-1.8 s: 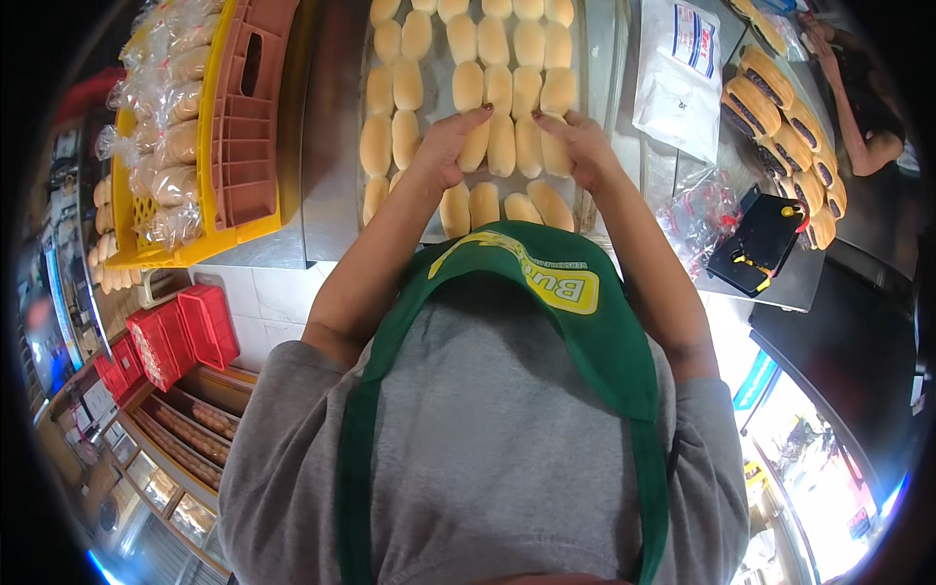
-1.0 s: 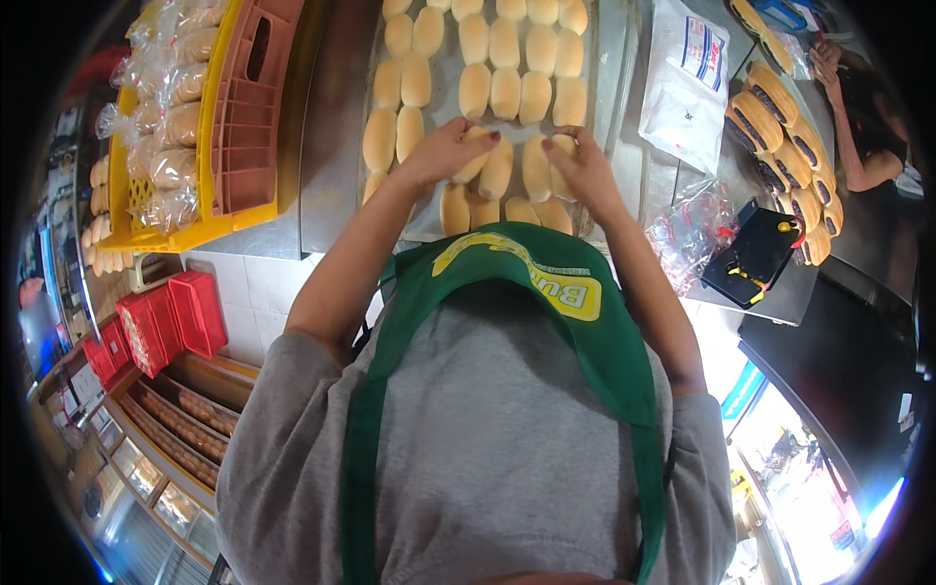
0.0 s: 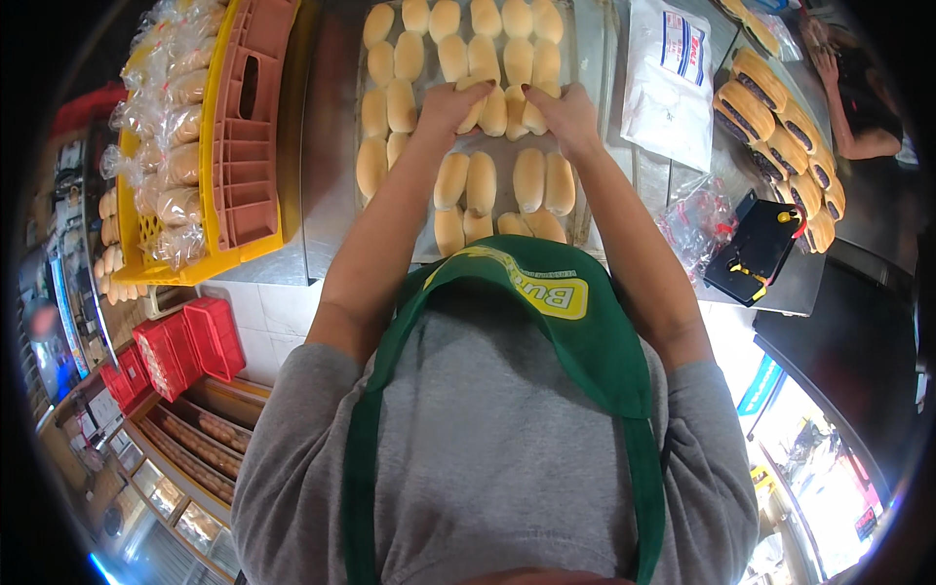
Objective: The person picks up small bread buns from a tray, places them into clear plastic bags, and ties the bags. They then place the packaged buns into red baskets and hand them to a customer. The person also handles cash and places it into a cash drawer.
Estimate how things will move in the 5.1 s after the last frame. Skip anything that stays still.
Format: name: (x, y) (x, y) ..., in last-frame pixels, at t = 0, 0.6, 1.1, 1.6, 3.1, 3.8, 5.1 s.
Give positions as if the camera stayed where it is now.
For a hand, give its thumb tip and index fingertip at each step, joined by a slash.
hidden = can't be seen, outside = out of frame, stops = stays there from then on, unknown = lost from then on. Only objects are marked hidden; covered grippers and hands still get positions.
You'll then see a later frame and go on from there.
row of four small buns: (505, 110) (516, 128) (501, 124) stops
left hand: (492, 89)/(481, 95) (513, 115)/(503, 113) (479, 114)/(449, 94) (461, 54)/(450, 68) (482, 65)/(452, 39) (496, 44)/(481, 9) (489, 27)/(468, 2)
right hand: (525, 90)/(551, 96) (527, 114)/(528, 108) (540, 114)/(561, 102) (536, 59)/(565, 65) (522, 82)/(539, 54) (510, 34)/(497, 2) (523, 36)/(520, 1)

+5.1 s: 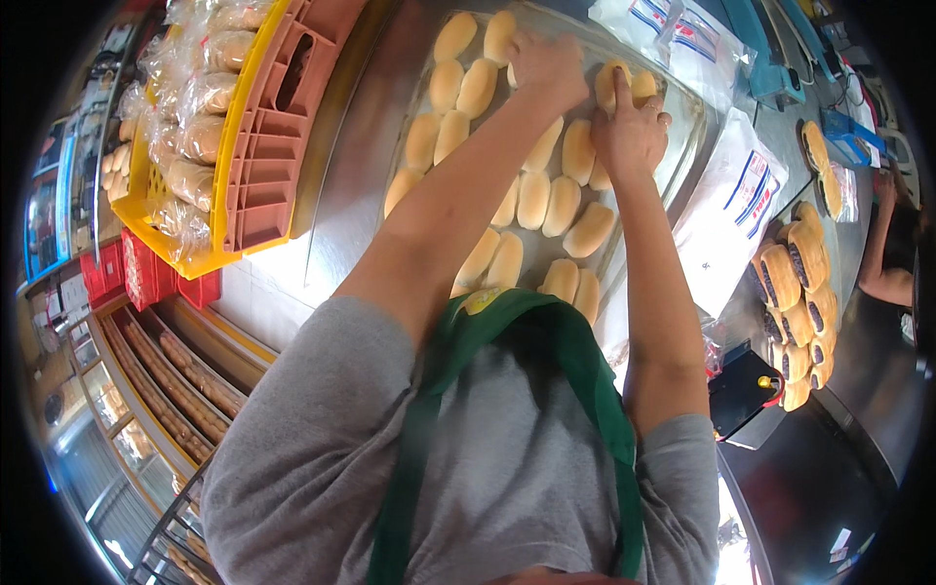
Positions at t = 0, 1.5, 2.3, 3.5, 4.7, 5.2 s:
small oval bun: (563, 61) (589, 63) stops
small oval bun: (526, 61) (548, 57) stops
cluster of small buns: (471, 61) (476, 59) (474, 50) (463, 14) (490, 100) (499, 42)
left hand: (575, 86)/(564, 49) (524, 53)/(506, 16) (496, 92)/(474, 51) (476, 36)/(459, 9) (487, 117)/(500, 82) (503, 63)/(479, 46)
right hand: (605, 112)/(618, 72) (608, 115)/(620, 75) (502, 174)/(507, 127) (644, 312)/(680, 295) (548, 120)/(541, 65) (552, 115)/(567, 62)

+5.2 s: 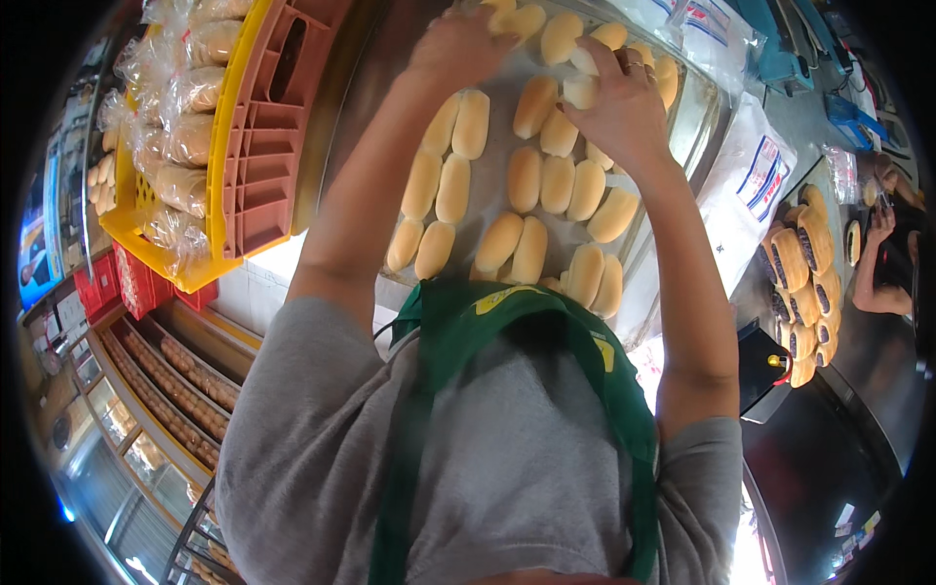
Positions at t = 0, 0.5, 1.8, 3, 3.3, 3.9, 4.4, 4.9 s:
cluster of small buns: (507, 20) (499, 44) stops
strip of small buns: (437, 187) (446, 185) (416, 205) (492, 261) (441, 210) stops
clear plastic bag: hidden hidden hidden hidden hidden (679, 345) (680, 329) (672, 314)
left hand: (511, 42)/(483, 25) (475, 138)/(445, 113) (403, 161)/(378, 137) (508, 273)/(499, 221) (432, 246)/(427, 212) (609, 326)/(628, 326) (663, 320)/(673, 315) (703, 268)/(694, 273)
right hand: (566, 97)/(582, 42) (482, 90)/(436, 59) (455, 255)/(466, 198) (535, 215)/(472, 201) (492, 261)/(496, 226) (669, 363)/(673, 366) (648, 352)/(677, 351) (649, 314)/(678, 299)

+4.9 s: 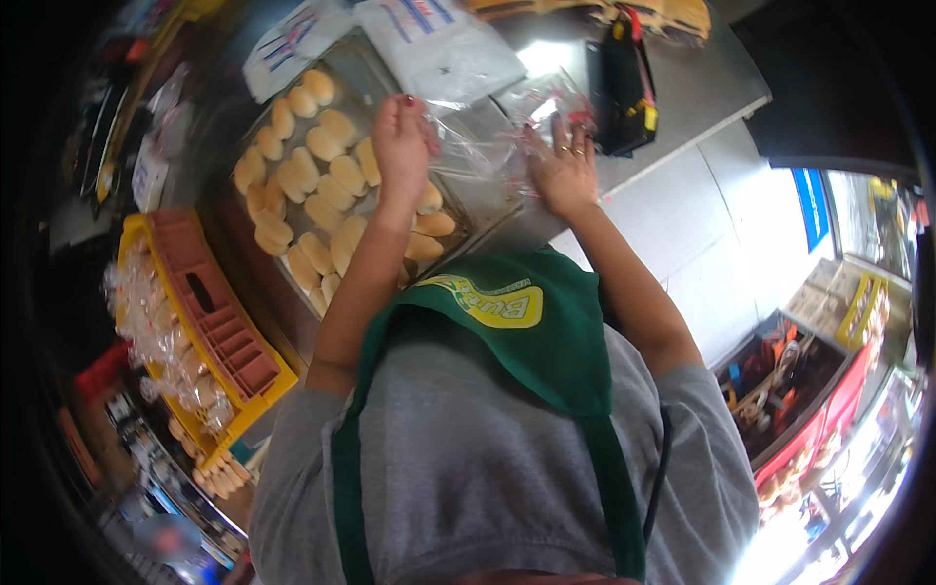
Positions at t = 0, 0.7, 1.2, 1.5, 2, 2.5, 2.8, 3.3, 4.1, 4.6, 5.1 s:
pair of small buns: (331, 135) (331, 135) (331, 135) (331, 135) (331, 135) (331, 135) (331, 135) (331, 135) (348, 131) (395, 128) (366, 114)
clear plastic bag: (468, 142) (348, 144) (452, 178) (482, 188) (449, 199) (410, 167) (396, 218) (486, 193) (445, 64) (408, 94) (378, 92)
left hand: (421, 102)/(431, 110) (252, 141)/(272, 134) (427, 144)/(419, 108) (466, 126)/(450, 128) (428, 105)/(420, 125) (393, 131)/(399, 141) (361, 158)/(379, 185) (436, 205)/(433, 198) (353, 135)/(340, 119) (410, 143)/(395, 113) (362, 111)/(367, 95)
right hand: (531, 162)/(529, 126) (415, 143)/(409, 136) (448, 125)/(431, 116) (469, 70)/(462, 92) (433, 72)/(440, 118) (404, 109)/(419, 115) (421, 145)/(438, 166) (504, 145)/(478, 139) (490, 70)/(463, 52) (431, 127)/(383, 93) (413, 121)/(355, 82)

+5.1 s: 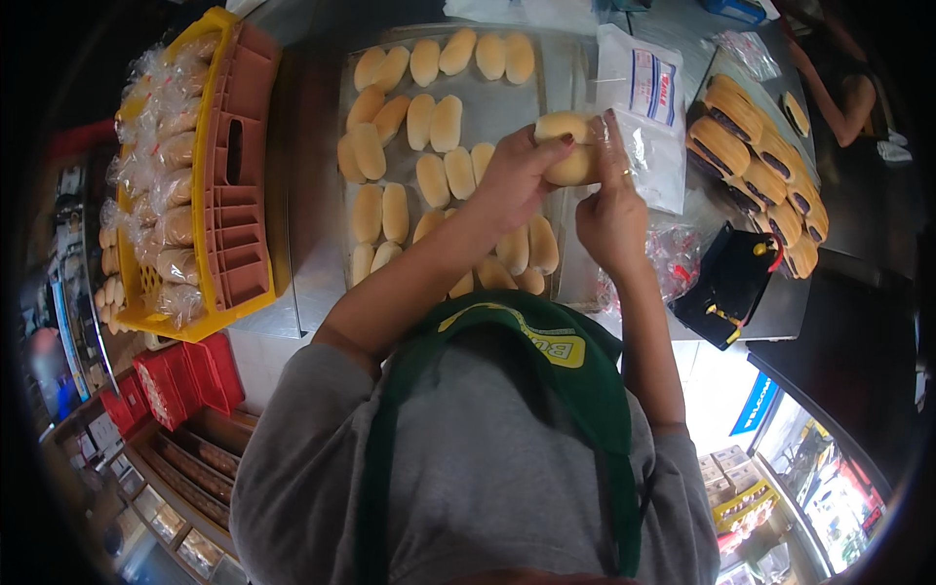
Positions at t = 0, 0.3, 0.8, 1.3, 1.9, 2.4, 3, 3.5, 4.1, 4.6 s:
pair of small buns: (567, 148) (570, 120) (552, 109) (555, 111) (574, 129) (568, 146) (560, 170) (581, 150) (587, 169) (602, 245)
pair of small buns: (505, 57) (505, 57) (503, 57) (505, 28) (552, 113) (558, 133) (566, 163) (585, 149) (580, 162) (598, 230)
small oval bun: (458, 51) (458, 51) (458, 51) (458, 51) (458, 51) (458, 51) (458, 51) (469, 42) (559, 145) (595, 209)
clear plastic bag: (603, 149) (563, 120) (552, 112) (556, 107) (559, 121) (538, 155) (565, 160) (581, 148) (572, 159) (600, 222)
left hand: (569, 144)/(577, 128) (563, 154)/(585, 129) (499, 67)/(480, 67) (517, 41)/(485, 15) (529, 135)/(527, 106) (541, 173)/(547, 159) (472, 73)/(474, 58) (470, 58)/(464, 30) (512, 180)/(508, 145) (599, 201)/(610, 187)
right hand: (596, 192)/(598, 123) (566, 189)/(542, 127) (562, 161)/(557, 112) (562, 157)/(565, 112) (533, 166)/(524, 121) (552, 174)/(539, 134) (605, 166)/(584, 148) (626, 142)/(610, 103) (493, 153)/(494, 124) (654, 195)/(635, 166)

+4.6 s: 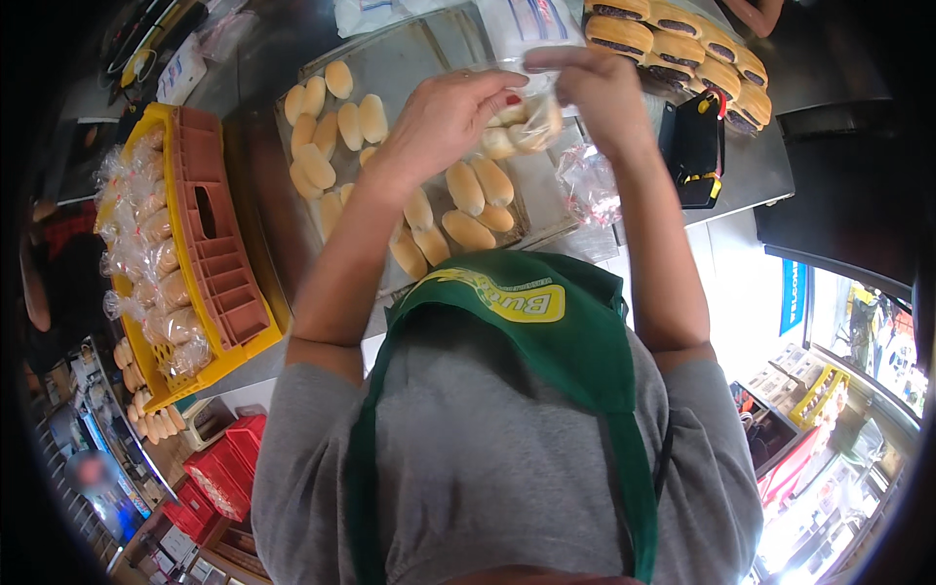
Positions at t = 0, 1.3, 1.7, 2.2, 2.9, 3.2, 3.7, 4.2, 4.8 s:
pair of small buns: (519, 135) (581, 169) (553, 249) (561, 227) (613, 91) (671, 98) (630, 148) (607, 192) (672, 155)
pair of small buns: (519, 132) (582, 166) (554, 247) (561, 227) (617, 92) (671, 98) (630, 148) (607, 192) (672, 155)
small oval bun: (512, 120) (593, 158) (564, 238) (566, 227) (633, 92) (682, 98) (649, 147) (623, 189) (679, 155)
clear plastic bag: (519, 126) (578, 159) (557, 236) (579, 212) (621, 95) (675, 100) (633, 147) (609, 191) (674, 156)
left hand: (508, 108)/(514, 94) (555, 136)/(564, 126) (581, 176)/(583, 171) (606, 172)/(615, 166) (714, 264)/(713, 255) (647, 228)/(681, 225) (627, 183)/(665, 168) (606, 218)/(658, 174) (680, 182)/(684, 140)
right hand: (554, 81)/(524, 66) (599, 160)/(612, 97) (587, 202)/(558, 187) (564, 208)/(554, 184) (661, 112)/(667, 66) (737, 108)/(712, 66) (698, 103)/(646, 63) (648, 143)/(618, 129) (712, 155)/(724, 151)

